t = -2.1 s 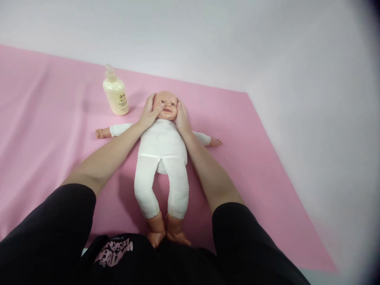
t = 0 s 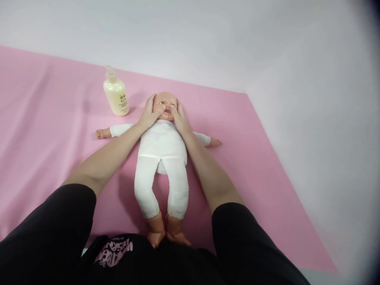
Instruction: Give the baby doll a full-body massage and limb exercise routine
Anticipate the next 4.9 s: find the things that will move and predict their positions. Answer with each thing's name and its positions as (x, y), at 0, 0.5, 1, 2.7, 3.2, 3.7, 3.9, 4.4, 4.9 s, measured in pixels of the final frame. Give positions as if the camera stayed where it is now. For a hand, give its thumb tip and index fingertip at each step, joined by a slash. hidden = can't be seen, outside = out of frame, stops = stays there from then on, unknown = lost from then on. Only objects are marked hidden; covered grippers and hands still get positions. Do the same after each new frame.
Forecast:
left hand: (164, 108)/(158, 93) (161, 106)/(158, 93) (158, 102)/(157, 93) (155, 97)/(158, 93) (161, 104)/(154, 94) (161, 107)/(154, 95) (167, 117)/(153, 94) (161, 106)/(155, 92) (169, 115)/(153, 91)
right hand: (171, 103)/(173, 97) (178, 101)/(172, 96) (177, 100)/(172, 95) (173, 101)/(176, 94) (177, 101)/(175, 94) (169, 108)/(176, 95) (163, 114)/(177, 96) (173, 113)/(176, 96) (168, 115)/(175, 95)

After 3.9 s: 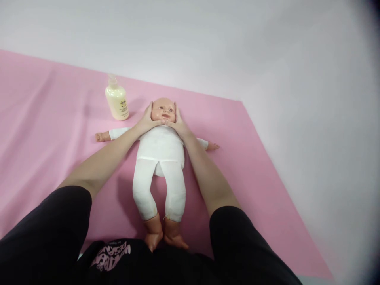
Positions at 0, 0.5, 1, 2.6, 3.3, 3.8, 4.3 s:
left hand: (165, 121)/(152, 100) (160, 111)/(155, 98) (168, 120)/(153, 97) (159, 121)/(152, 100) (157, 109)/(151, 101) (165, 118)/(152, 99) (164, 124)/(151, 100)
right hand: (162, 119)/(176, 102) (171, 117)/(174, 102) (166, 119)/(174, 101) (169, 122)/(174, 102) (171, 122)/(174, 101) (172, 119)/(175, 102) (164, 123)/(175, 102)

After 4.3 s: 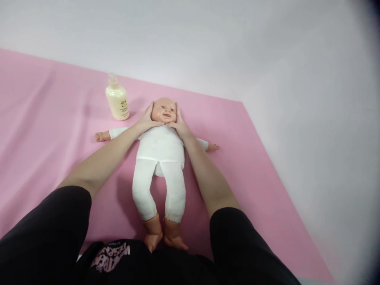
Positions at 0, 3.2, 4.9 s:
left hand: (164, 124)/(151, 100) (158, 118)/(154, 102) (160, 111)/(155, 103)

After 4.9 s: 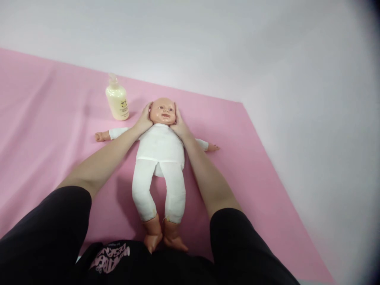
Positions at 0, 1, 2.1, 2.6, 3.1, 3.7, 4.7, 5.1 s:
left hand: (160, 112)/(155, 103) (156, 112)/(154, 103) (164, 123)/(160, 101) (143, 84)/(136, 68) (177, 136)/(183, 130) (169, 139)/(174, 129) (163, 151)/(167, 136) (162, 155)/(168, 149)
right hand: (162, 122)/(174, 102) (166, 114)/(171, 102) (173, 112)/(174, 102) (164, 113)/(163, 100) (138, 152)/(134, 148) (148, 161)/(139, 155) (163, 153)/(165, 137) (154, 144)/(146, 137)

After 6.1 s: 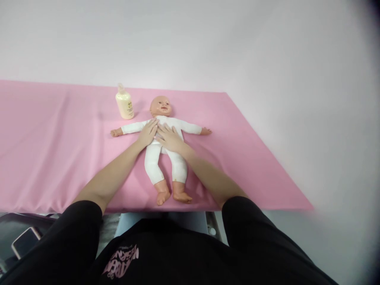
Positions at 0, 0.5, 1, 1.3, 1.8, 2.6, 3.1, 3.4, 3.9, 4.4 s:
left hand: (156, 125)/(159, 121) (151, 126)/(150, 120) (145, 125)/(143, 123) (150, 126)/(149, 121) (150, 127)/(150, 121) (163, 134)/(165, 123) (188, 166)/(188, 160) (193, 184)/(189, 186) (162, 131)/(167, 126) (157, 129)/(158, 121)
right hand: (154, 138)/(154, 128) (174, 124)/(176, 120) (185, 124)/(186, 125) (173, 124)/(172, 119) (139, 172)/(134, 165) (171, 126)/(171, 118) (173, 124)/(171, 118) (173, 124)/(172, 118) (172, 126)/(172, 118) (149, 146)/(156, 131)

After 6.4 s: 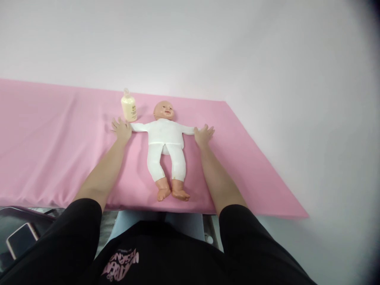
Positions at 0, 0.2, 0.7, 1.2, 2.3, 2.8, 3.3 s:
right hand: (196, 129)/(205, 125) (201, 128)/(214, 125) unknown

